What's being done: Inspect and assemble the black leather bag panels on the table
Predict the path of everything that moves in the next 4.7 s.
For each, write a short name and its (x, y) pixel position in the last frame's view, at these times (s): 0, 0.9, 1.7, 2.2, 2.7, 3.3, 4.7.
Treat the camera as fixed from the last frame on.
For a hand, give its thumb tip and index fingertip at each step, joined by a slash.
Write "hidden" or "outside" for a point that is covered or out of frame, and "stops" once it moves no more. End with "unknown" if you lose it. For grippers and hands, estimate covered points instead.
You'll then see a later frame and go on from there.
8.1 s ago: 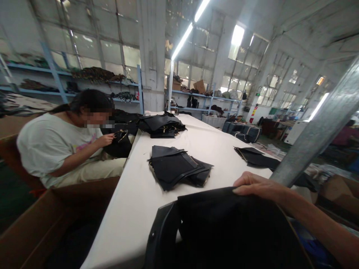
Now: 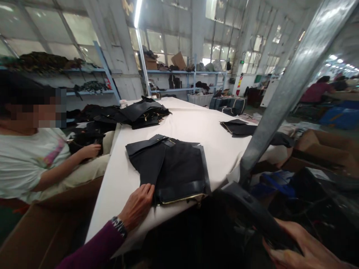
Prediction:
stack of black leather bag panels with gold zipper: (171, 170) (170, 172) (169, 170) (167, 170) (166, 170) (165, 171) (154, 179)
black handheld needle detector: hidden (247, 222) (229, 207) (228, 185) (217, 189) (214, 181) (208, 182)
left hand: (148, 194)/(154, 191) (187, 200)/(196, 187) (190, 194)/(195, 184) (188, 194)/(192, 184) (187, 194)/(191, 184) (187, 196)/(191, 185) (166, 223)/(177, 211)

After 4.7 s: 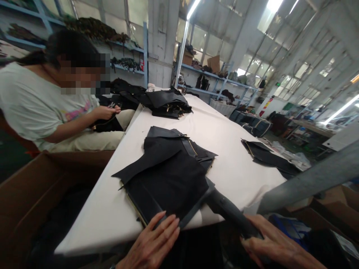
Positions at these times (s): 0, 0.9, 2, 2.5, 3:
black handheld needle detector: (231, 214) (231, 216) hidden hidden (227, 200)
left hand: (167, 244)/(182, 233) (164, 242)/(178, 231) (166, 237)/(178, 227) (164, 234)/(175, 229) (166, 238)/(177, 229)
right hand: (247, 243)/(242, 238) (246, 243)/(236, 229) unknown

